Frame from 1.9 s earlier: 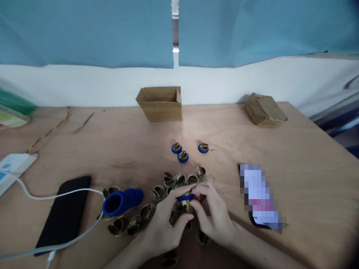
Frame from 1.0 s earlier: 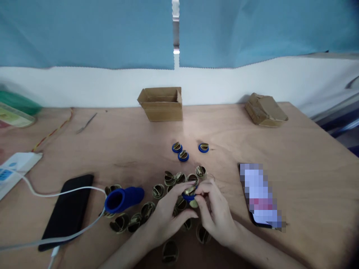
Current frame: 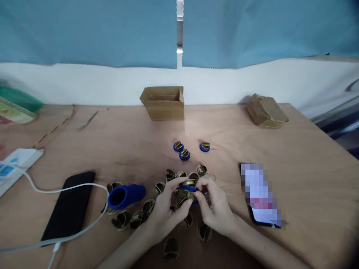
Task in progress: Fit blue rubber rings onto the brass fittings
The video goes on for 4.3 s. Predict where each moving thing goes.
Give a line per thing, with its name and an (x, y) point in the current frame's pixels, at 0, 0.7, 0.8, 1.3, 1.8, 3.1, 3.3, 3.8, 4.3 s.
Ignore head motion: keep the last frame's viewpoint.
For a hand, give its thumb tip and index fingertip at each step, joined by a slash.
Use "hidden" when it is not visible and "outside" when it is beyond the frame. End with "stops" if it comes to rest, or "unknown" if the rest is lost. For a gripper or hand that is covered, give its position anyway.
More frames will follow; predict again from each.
blue rubber ring: (189, 188) (190, 186) (190, 185) (189, 187) (191, 197) (179, 203) (183, 209) (183, 209) (181, 207)
left hand: (186, 200)/(185, 180) (183, 195)/(183, 181) (183, 196)/(183, 182) (183, 195)/(183, 183) (184, 197)/(185, 195) (191, 197)/(190, 183) (194, 201)/(192, 187) (194, 201)/(193, 186) (191, 198)/(187, 184)
right hand: (199, 191)/(198, 193) (196, 191)/(195, 192) (196, 191)/(195, 192) (197, 186)/(197, 184) (195, 183)/(194, 184) (192, 194)/(190, 197) (192, 195)/(195, 202) (193, 196)/(203, 205) (208, 182)/(219, 195)

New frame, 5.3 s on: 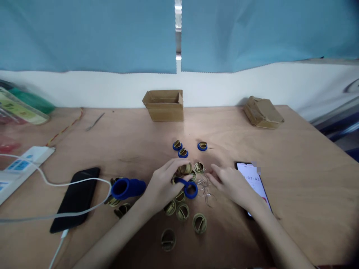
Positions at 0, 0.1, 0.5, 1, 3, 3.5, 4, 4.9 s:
brass fitting: (185, 169) (186, 160) (186, 158) (185, 164) stops
blue rubber ring: (181, 182) (183, 173) (188, 167) (188, 176) (188, 190) stops
left hand: (187, 173)/(190, 164) (188, 166)/(191, 158) (189, 164)/(192, 163) (188, 171)/(191, 172) unknown
right hand: (209, 174)/(213, 178) (208, 174)/(212, 178) (207, 174)/(209, 178) (208, 171)/(211, 177) (202, 174)/(205, 182) (201, 174)/(205, 182) (202, 174)/(205, 182) (192, 151)/(185, 149)

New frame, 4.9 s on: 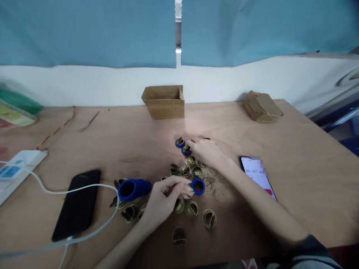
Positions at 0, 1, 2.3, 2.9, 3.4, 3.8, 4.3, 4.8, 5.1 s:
brass fitting: (187, 149) (187, 177) (192, 188) (190, 187) (190, 187) (189, 188) (186, 183) (192, 186) (193, 186)
blue rubber ring: (186, 152) (185, 174) (190, 182) (188, 181) (190, 181) (189, 184) (187, 188) (189, 191) (184, 194)
left hand: (187, 183)/(191, 184) (189, 182)/(193, 176) (197, 200)/(195, 177) (188, 194)/(192, 173) (192, 199)/(196, 176) (191, 197)/(194, 179) (189, 194)/(192, 176) (183, 190)/(189, 183) (183, 187)/(180, 190)
right hand: (197, 147)/(189, 146) (202, 184)/(192, 183) (197, 184)/(193, 179) (197, 183)/(192, 177) (197, 181)/(195, 179) (197, 184)/(195, 186) (195, 188)/(194, 189) (196, 182)/(196, 183) (195, 186)/(201, 189)

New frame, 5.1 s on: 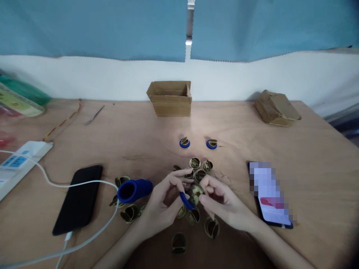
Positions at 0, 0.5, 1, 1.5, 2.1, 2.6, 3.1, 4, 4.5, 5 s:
brass fitting: (197, 194) (197, 189) (191, 192) (196, 198) (186, 188) (195, 190) (221, 160) stops
blue rubber ring: (187, 201) (182, 212) (182, 207) (187, 216) (183, 204) (189, 209) (184, 210) (184, 191) (196, 189) (195, 189)
left hand: (186, 193)/(183, 197) (191, 200)/(191, 182) (195, 201)/(200, 185) (201, 211)/(204, 189) (195, 197)/(187, 183) (197, 200)/(194, 180) (193, 198)/(188, 190) (192, 193)/(188, 183) (197, 197)/(197, 190) (194, 196)/(192, 203)
right hand: (199, 195)/(206, 198) (194, 199)/(209, 203) (198, 196)/(199, 203) (203, 204)/(213, 216) (217, 177)/(227, 186) (201, 187)/(205, 199) (227, 157)/(223, 166) (221, 167)/(217, 169) (202, 184)/(196, 182) (202, 202)/(192, 180)

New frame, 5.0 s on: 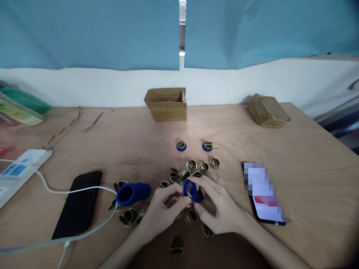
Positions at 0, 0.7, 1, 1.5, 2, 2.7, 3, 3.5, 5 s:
blue rubber ring: (190, 190) (197, 192) stops
brass fitting: (208, 145) (208, 145) (208, 145) (208, 144) (202, 171) (184, 198) (187, 199) (188, 201) (178, 180)
blue rubber ring: (208, 148) (208, 148) (208, 148) (207, 147) (198, 171) (183, 193) (186, 193) (187, 193) (178, 175)
left hand: (190, 197)/(188, 204) (182, 189)/(184, 193) (184, 192)/(187, 194) (185, 192)/(189, 194) (185, 193)/(186, 175) (189, 203)/(191, 180) (188, 204)/(193, 183) (192, 208)/(192, 184) (175, 186)/(178, 176)
right hand: (197, 202)/(187, 181) (199, 202)/(199, 190) (213, 168)/(211, 169) (215, 145)/(212, 145) (213, 177)/(207, 173) (195, 201)/(189, 191) (196, 199)/(190, 192) (198, 198)/(191, 191) (189, 228)/(183, 245)

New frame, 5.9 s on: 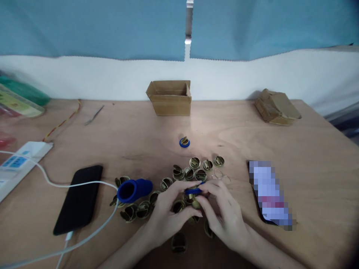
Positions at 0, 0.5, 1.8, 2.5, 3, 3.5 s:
blue rubber ring: (194, 191) (191, 195) (181, 210) (188, 218) (185, 217) (189, 211)
left hand: (199, 209)/(197, 185) (194, 208)/(197, 188) (194, 204)/(197, 186) (198, 211)/(202, 193) (192, 204)/(198, 186) (193, 200)/(193, 184)
right hand: (202, 197)/(198, 192) (201, 199)/(198, 202) (194, 204)/(209, 210) (202, 204)/(210, 212) (212, 189)/(221, 206) (219, 176)/(223, 185)

